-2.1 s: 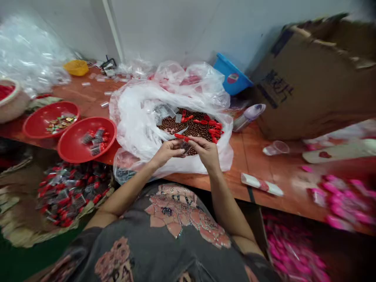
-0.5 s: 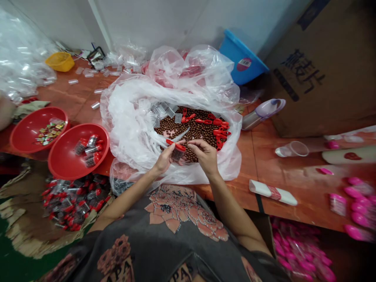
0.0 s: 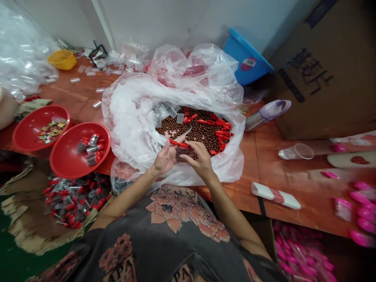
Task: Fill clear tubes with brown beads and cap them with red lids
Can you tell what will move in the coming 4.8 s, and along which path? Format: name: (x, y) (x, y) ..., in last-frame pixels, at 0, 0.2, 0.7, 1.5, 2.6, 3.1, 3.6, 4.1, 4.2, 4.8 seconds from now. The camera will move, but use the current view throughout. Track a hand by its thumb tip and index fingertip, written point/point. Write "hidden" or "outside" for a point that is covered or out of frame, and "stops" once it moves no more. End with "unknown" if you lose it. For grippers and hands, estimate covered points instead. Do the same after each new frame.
red plastic lid: (180, 144) (178, 145) (180, 150) (88, 124) hidden hidden hidden hidden hidden hidden
clear plastic tube: hidden hidden hidden hidden (183, 119) (188, 116) (187, 123) (189, 143) (189, 145) (185, 152)
red plastic lid: hidden hidden hidden hidden hidden (199, 133) (207, 135) (213, 138) (208, 141) (190, 148)
left hand: (172, 138)/(188, 137) (168, 134)/(187, 136) (178, 143)/(184, 143) (87, 121)/(95, 127) (184, 124)/(181, 124) (194, 117)/(190, 115) (193, 128)/(189, 122) (192, 150)/(192, 142) (192, 153)/(193, 145) (188, 158)/(190, 149)
right hand: (181, 155)/(183, 141) (180, 156)/(182, 141) (173, 165)/(178, 143) (182, 155)/(181, 142) (193, 124)/(190, 116) (200, 137)/(199, 134) (203, 138)/(204, 134) (205, 139)/(210, 134) (201, 141)/(207, 139) (190, 155)/(188, 145)

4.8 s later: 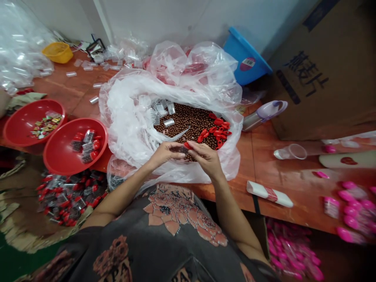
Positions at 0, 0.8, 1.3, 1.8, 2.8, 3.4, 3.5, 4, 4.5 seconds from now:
clear plastic tube: (183, 150) (181, 160) (178, 160) (178, 160) hidden hidden hidden hidden hidden
red plastic lid: (188, 146) (181, 151) (181, 153) (179, 152) hidden hidden hidden hidden hidden
clear plastic tube: (169, 122) (169, 122) (169, 122) (169, 122) (176, 121) (179, 121) (179, 119) (191, 116) (200, 113)
red plastic lid: hidden hidden hidden hidden hidden (199, 140) (201, 141) (203, 148) (209, 149)
left hand: (186, 156)/(188, 148) (181, 141)/(186, 140) (173, 138)/(184, 140) (178, 144)/(181, 139) (169, 125)/(176, 122) (184, 118)/(181, 118) (183, 119)/(183, 113) (195, 118)/(191, 116) (204, 116)/(198, 116)
right hand: (188, 153)/(186, 143) (175, 165)/(180, 146) (185, 154)/(187, 142) (173, 164)/(177, 147) (197, 140)/(193, 134) (201, 144)/(197, 140) (203, 148)/(199, 137) (202, 150)/(200, 144) (205, 149)/(206, 147)

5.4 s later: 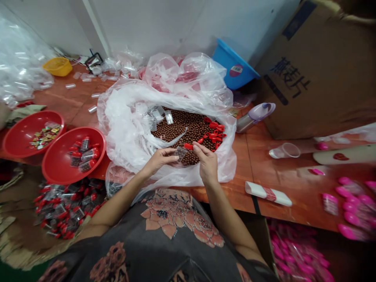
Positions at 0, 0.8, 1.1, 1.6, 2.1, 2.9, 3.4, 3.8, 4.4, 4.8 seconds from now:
clear plastic tube: (180, 153) (179, 161) (174, 166) (176, 165) (172, 166) hidden hidden hidden hidden hidden
red plastic lid: (189, 146) (182, 153) (179, 159) (177, 156) (173, 158) (96, 135) hidden hidden hidden hidden
clear plastic tube: hidden hidden hidden hidden hidden hidden (162, 115) (177, 129) (184, 139) (192, 132)
clear plastic tube: (169, 118) (169, 118) (169, 118) (169, 118) (169, 118) (169, 118) (168, 117) (182, 129) (196, 157) hidden
left hand: (180, 158)/(183, 151) (177, 153)/(182, 154) (174, 149)/(180, 150) (171, 145)/(184, 150) (170, 149)/(176, 149) (93, 135)/(103, 136) (170, 116)/(165, 115) (180, 133)/(180, 128) (185, 142)/(185, 140) (194, 135)/(193, 133)
right hand: (194, 146)/(193, 142) (177, 167)/(182, 152) (180, 165)/(180, 156) (170, 172)/(176, 149) (167, 170)/(167, 152) (163, 166)/(164, 145) (189, 144)/(189, 136) (191, 140)/(194, 131) (204, 152)/(203, 147) (213, 140)/(208, 134)

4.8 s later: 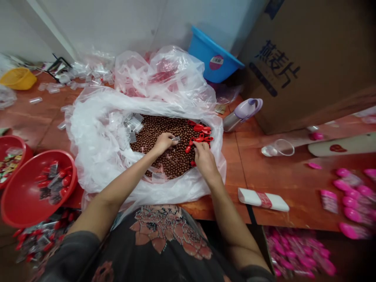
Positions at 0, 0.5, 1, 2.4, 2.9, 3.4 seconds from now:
clear plastic tube: (175, 140) (183, 137) (167, 149) (164, 178) (165, 181) (163, 187)
red plastic lid: (190, 146) (188, 153) (183, 154) (166, 173) (166, 174) (164, 177)
left hand: (177, 143)/(177, 140) (185, 142)/(182, 137) (171, 155)/(170, 150) (164, 185)/(167, 174) (166, 190)/(168, 177) (161, 171)/(166, 172)
right hand: (197, 148)/(191, 142) (189, 149)/(188, 143) (186, 157)/(182, 151) (169, 175)/(164, 167) (162, 189)/(162, 169) (158, 193)/(160, 174)

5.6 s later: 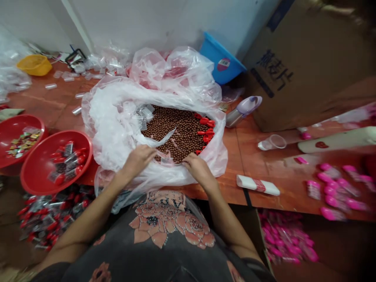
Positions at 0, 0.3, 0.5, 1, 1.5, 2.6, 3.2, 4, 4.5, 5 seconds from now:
clear plastic tube: (166, 160) (171, 155) (178, 142) (192, 131) (194, 131) (184, 144) (178, 150) (175, 146) (174, 146) (172, 155)
red plastic lid: hidden hidden hidden hidden (200, 141) (199, 140) (179, 141) (178, 141) (178, 140) (170, 146)
right hand: (186, 160)/(183, 163) (199, 149)/(196, 153) (207, 139)/(205, 136) (205, 138)/(204, 130) (202, 143)/(199, 140) (196, 143)/(197, 137) (178, 157)/(181, 138) (185, 147)/(180, 140) (182, 149)/(179, 138) (171, 161)/(173, 145)

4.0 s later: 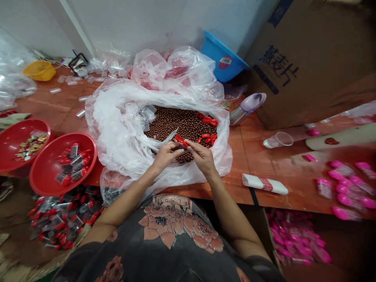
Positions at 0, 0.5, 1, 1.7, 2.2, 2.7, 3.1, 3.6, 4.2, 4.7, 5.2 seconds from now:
clear plastic tube: (178, 146) (177, 146) (176, 156) (172, 163) hidden hidden hidden hidden hidden hidden hidden
red plastic lid: (181, 141) (181, 140) (173, 147) (171, 154) (81, 141) hidden hidden hidden hidden hidden hidden
clear plastic tube: hidden hidden hidden hidden hidden hidden (152, 115) (185, 130) (196, 120) (195, 130) (183, 148)
red plastic lid: hidden hidden hidden hidden hidden hidden (200, 139) (201, 146) (202, 149) (215, 137) (202, 139)
left hand: (184, 151)/(185, 146) (184, 150)/(184, 145) (163, 134)/(181, 144) (171, 145)/(177, 152) (73, 135)/(82, 134) (141, 122)/(146, 120) (149, 118)/(155, 113) (186, 133)/(186, 132) (197, 124)/(196, 125) (197, 133)/(193, 130) (182, 154)/(183, 149)
right hand: (188, 148)/(183, 141) (185, 150)/(182, 139) (175, 162)/(176, 146) (169, 168)/(170, 150) (170, 162)/(170, 145) (179, 156)/(174, 149) (201, 140)/(201, 132) (199, 147)/(196, 144) (199, 149)/(196, 145) (208, 140)/(208, 135) (196, 143)/(197, 137)

